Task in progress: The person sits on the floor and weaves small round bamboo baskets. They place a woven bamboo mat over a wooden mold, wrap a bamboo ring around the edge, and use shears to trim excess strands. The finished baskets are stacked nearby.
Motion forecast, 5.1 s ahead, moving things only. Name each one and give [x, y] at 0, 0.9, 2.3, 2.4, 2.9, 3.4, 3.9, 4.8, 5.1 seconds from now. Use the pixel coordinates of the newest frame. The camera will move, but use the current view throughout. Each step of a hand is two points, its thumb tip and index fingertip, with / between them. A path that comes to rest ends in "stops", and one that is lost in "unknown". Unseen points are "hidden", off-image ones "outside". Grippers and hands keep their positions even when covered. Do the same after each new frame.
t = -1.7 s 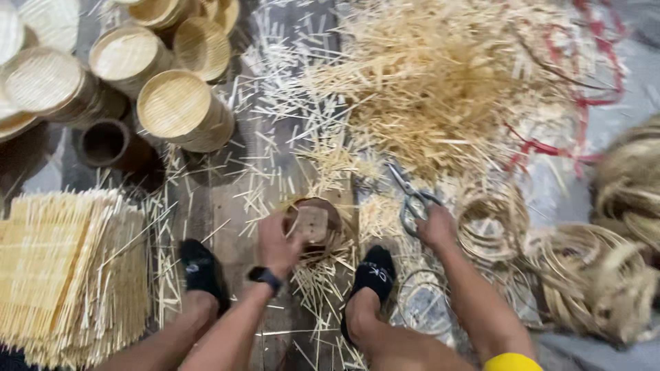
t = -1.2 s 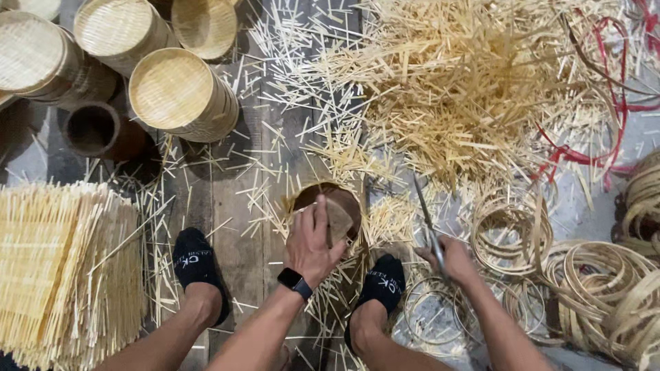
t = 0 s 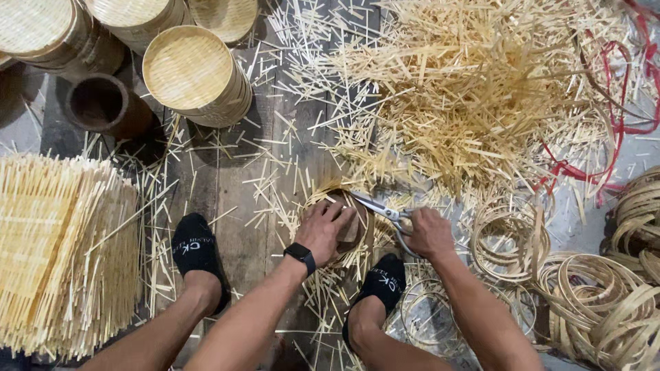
large metal shears: [390, 216] [382, 212] [372, 216] [386, 221] [390, 218] [385, 215] [424, 204] [428, 213] [428, 213]
round wooden mold: [340, 222] [333, 221] [339, 218] [333, 217] [334, 220] [329, 224] [337, 224] [340, 242] [340, 223]
small round bamboo basket: [336, 221] [331, 222] [340, 220] [335, 218] [335, 222] [329, 226] [338, 229] [340, 239] [340, 226]
left hand: [335, 246]/[353, 210] [333, 246]/[348, 213] [358, 238]/[349, 205] [351, 241]/[339, 204] [349, 249]/[343, 203] [344, 248]/[351, 215] [342, 237]/[330, 198] [331, 213]/[324, 200] [313, 225]/[306, 224]
right hand: [398, 229]/[414, 218] [393, 224]/[410, 213] [397, 231]/[407, 224] [403, 229]/[407, 218] [405, 229]/[412, 219] [398, 231]/[410, 213] [418, 220]/[440, 211] [359, 229]/[366, 214] [368, 232]/[370, 232]

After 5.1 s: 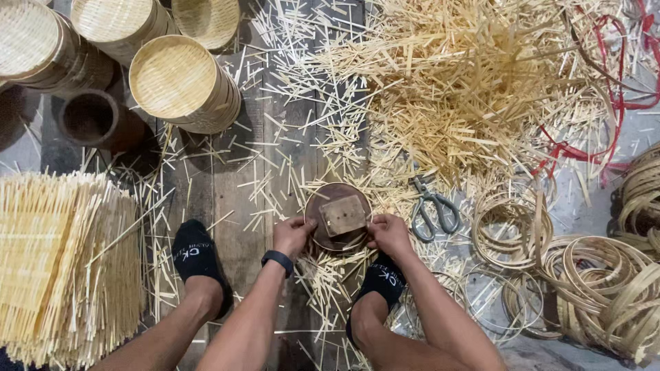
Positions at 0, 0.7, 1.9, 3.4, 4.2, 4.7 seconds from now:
round wooden mold: [339, 217] [337, 213] [334, 218] [339, 204] [426, 208] [439, 222]
small round bamboo basket: [339, 221] [337, 216] [335, 217] [330, 204] [298, 208] [324, 185]
left hand: [313, 221]/[306, 221] [326, 233]/[329, 233] [327, 207]/[331, 188] [324, 181]/[319, 179] [279, 183]/[267, 182] [311, 229]/[323, 211]
right hand: [368, 225]/[370, 225] [359, 234]/[359, 238] [343, 210]/[337, 186] [331, 215]/[348, 207] [408, 226]/[450, 199] [428, 236]/[460, 212]

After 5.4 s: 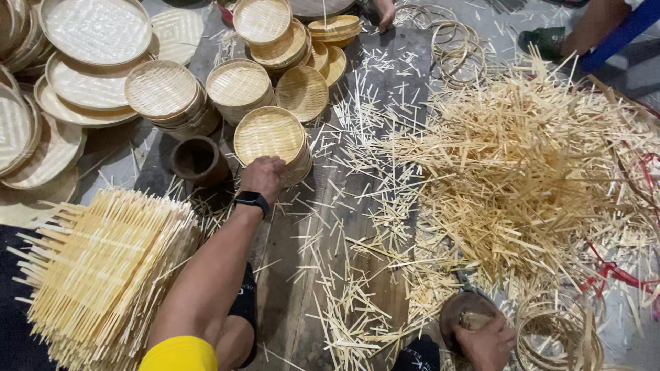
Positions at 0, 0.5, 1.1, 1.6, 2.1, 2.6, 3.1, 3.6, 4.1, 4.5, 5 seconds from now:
round wooden mold: [467, 318] [419, 291] [359, 268] [354, 265] hidden hidden hidden hidden hidden hidden hidden
square woven bamboo mat: [98, 266] [98, 266] [78, 287] outside [357, 263] [352, 263] [351, 271] [378, 276] stops
thin bamboo ring: hidden hidden hidden hidden hidden hidden [577, 331] [601, 314] hidden hidden hidden
thin bamboo ring: hidden hidden hidden hidden hidden hidden hidden hidden hidden [562, 338] [557, 364]
left hand: [276, 172]/[282, 169] [344, 245]/[344, 236] [154, 253]/[119, 241] [18, 222]/[13, 228] [353, 312]/[361, 299] [323, 259]/[317, 250] [314, 254]/[285, 236] [391, 270]/[382, 244] [364, 276]/[362, 263] [357, 286]/[354, 274] [364, 290]/[363, 277]
right hand: [454, 327]/[502, 312] [440, 296]/[436, 278] [396, 289]/[390, 299] [399, 284]/[390, 290] [389, 270]/[389, 264] [384, 272]/[388, 268] [567, 334]/[588, 338] [633, 332]/[614, 324] [650, 285]/[628, 280] [519, 346]/[533, 350] outside

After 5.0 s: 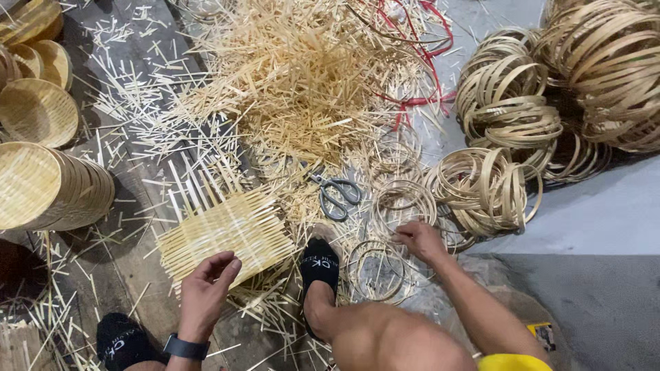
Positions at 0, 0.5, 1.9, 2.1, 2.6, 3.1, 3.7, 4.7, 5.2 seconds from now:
thin bamboo ring: [404, 209] [317, 237] [217, 246] [244, 254] [236, 257] [235, 252] [235, 274] [232, 233] [237, 237]
left hand: [236, 265]/[232, 256] [273, 214]/[287, 211] [133, 242]/[161, 231] [165, 231]/[189, 237] [166, 228]/[180, 249] [167, 230]/[180, 249] [183, 219]/[178, 244] [189, 242]/[186, 240] [206, 250]/[199, 250]
right hand: [395, 239]/[398, 233] [329, 273]/[327, 254] [264, 179]/[252, 188] [267, 192]/[264, 211] [256, 191]/[280, 211] [247, 189]/[251, 215] [245, 205]/[267, 224] [258, 210]/[261, 207] [263, 217]/[266, 212]

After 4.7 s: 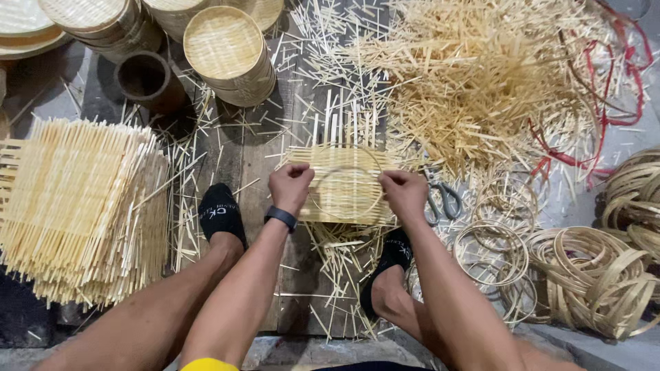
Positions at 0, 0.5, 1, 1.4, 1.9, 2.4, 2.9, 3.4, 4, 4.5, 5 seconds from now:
large metal shears: [438, 194] [438, 194] [438, 194] [438, 194] [438, 194] [438, 194] [438, 194] [438, 194] [438, 194] [437, 208] [439, 233]
square woven bamboo mat: [343, 183] [343, 183] [343, 183] [343, 183] [349, 183] [347, 187] [340, 187] [352, 199] [365, 213] [358, 211] [369, 202]
thin bamboo ring: [348, 182] [340, 187] [341, 187] [340, 189] [348, 190] [346, 188] [340, 190] [351, 201] [360, 213] [352, 213] [364, 202]
left hand: [311, 169]/[307, 165] [309, 181]/[303, 178] [311, 183]/[304, 178] [310, 185]/[304, 181] [339, 158]/[340, 153] [338, 157]/[339, 160] [338, 157]/[332, 164] [350, 167]/[341, 164] [349, 254]/[363, 245] [362, 234]/[362, 189] [367, 227]/[380, 181]
right hand: [381, 177]/[383, 175] [372, 183]/[376, 180] [373, 183]/[377, 180] [373, 184]/[376, 182] [333, 222]/[329, 185] [344, 170]/[346, 152] [354, 143]/[350, 149] [372, 151]/[376, 160] [451, 214]/[460, 209] [439, 216]/[459, 205] [436, 246]/[447, 247]

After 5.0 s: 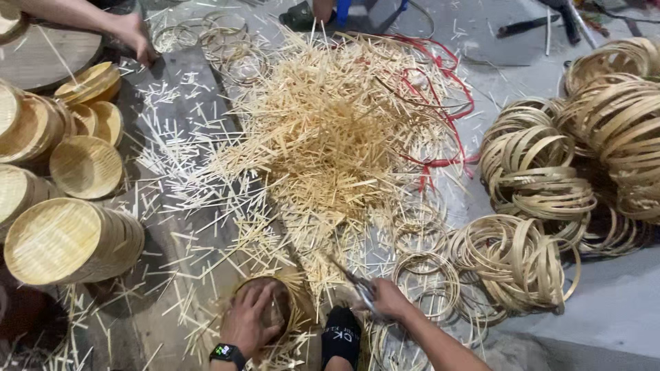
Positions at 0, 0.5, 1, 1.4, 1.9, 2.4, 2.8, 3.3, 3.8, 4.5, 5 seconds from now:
large metal shears: [359, 286] [315, 285] [321, 279] [312, 277] [316, 277] [316, 274] [315, 272] [319, 271] [315, 275] stops
round wooden mold: [263, 306] [273, 300] [281, 304] [275, 306] [278, 308] [275, 307] [275, 308] [275, 306] [270, 307] [276, 310] [272, 307]
thin bamboo ring: [265, 307] [274, 301] [281, 305] [276, 307] [278, 309] [275, 308] stops
left hand: [281, 330]/[271, 278] [295, 308]/[254, 280] [293, 333]/[279, 277] [300, 316]/[268, 276] [286, 326]/[284, 283] [286, 327]/[290, 284] [289, 329]/[286, 284] [284, 326]/[266, 282] [288, 322]/[254, 284] [280, 328]/[267, 279] [286, 325]/[275, 281]
right hand: [357, 305]/[369, 298] [323, 298]/[335, 285] [336, 289]/[345, 274] [331, 286]/[339, 267] [330, 283]/[335, 266] [333, 280]/[340, 267] [329, 281]/[333, 264] stops

